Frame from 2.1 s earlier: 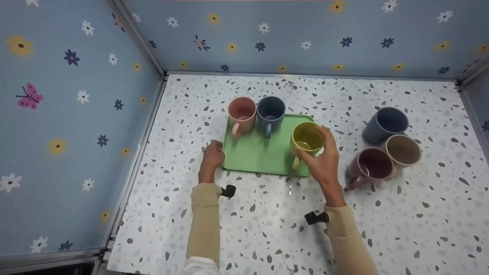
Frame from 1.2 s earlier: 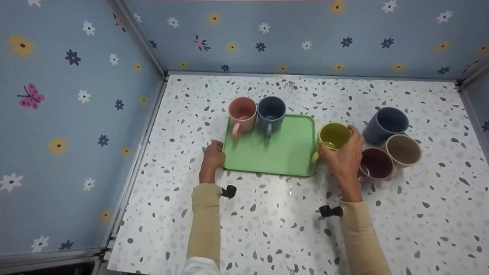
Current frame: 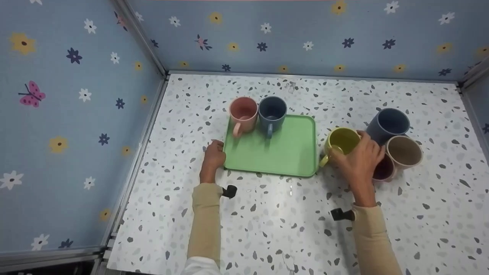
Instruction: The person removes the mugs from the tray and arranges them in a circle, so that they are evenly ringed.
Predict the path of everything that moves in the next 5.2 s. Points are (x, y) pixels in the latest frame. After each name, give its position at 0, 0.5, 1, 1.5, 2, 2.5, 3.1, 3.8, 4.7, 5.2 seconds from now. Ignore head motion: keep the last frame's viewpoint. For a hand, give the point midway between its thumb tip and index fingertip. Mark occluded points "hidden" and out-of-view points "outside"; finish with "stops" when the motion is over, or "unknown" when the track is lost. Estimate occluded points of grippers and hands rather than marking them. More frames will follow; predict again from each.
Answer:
blue mug: (272, 114) (272, 114) (272, 114) (272, 114) (272, 114) (272, 114) (272, 114) (272, 114) (273, 114) (284, 112)
right hand: (339, 136) (340, 137) (339, 140) (339, 138) (325, 121) (308, 111) (280, 108) (270, 105) (267, 105) (278, 102)

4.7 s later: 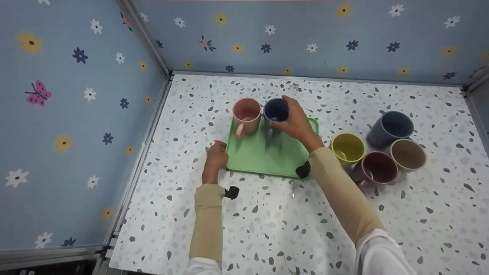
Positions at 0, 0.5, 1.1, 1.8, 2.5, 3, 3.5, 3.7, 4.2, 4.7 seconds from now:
blue mug: (277, 115) (287, 114) (308, 111) (332, 115) (343, 121) stops
right hand: (271, 106) (281, 104) (304, 100) (329, 102) (340, 110) (344, 111) (345, 112) (348, 111) (368, 102) (385, 104)

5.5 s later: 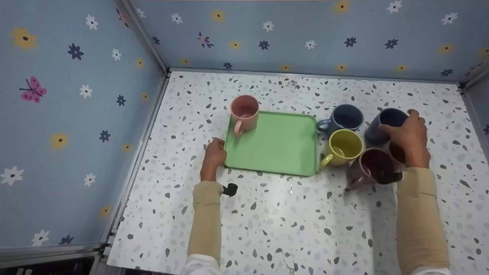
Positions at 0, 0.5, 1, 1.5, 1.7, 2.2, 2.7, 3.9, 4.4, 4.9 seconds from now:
right hand: (390, 113) (391, 114) (392, 113) (380, 99) (366, 93) (322, 89) (275, 102) (242, 106) (239, 104) (237, 104)

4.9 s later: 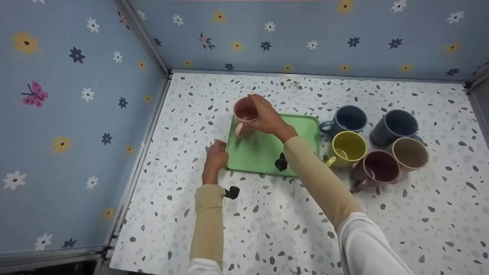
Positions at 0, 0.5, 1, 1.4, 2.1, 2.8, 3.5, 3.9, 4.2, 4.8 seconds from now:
pink mug: (248, 114) (250, 114) (253, 114) (265, 105) (299, 88) (337, 84) (363, 92) (365, 97) stops
right hand: (239, 106) (243, 106) (246, 105) (258, 95) (291, 80) (333, 74) (362, 80) (364, 86) stops

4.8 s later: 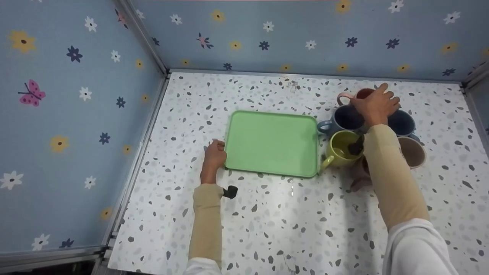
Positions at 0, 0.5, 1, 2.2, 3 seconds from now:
right hand: (361, 88) (359, 91) (359, 92) (358, 90) (344, 116)

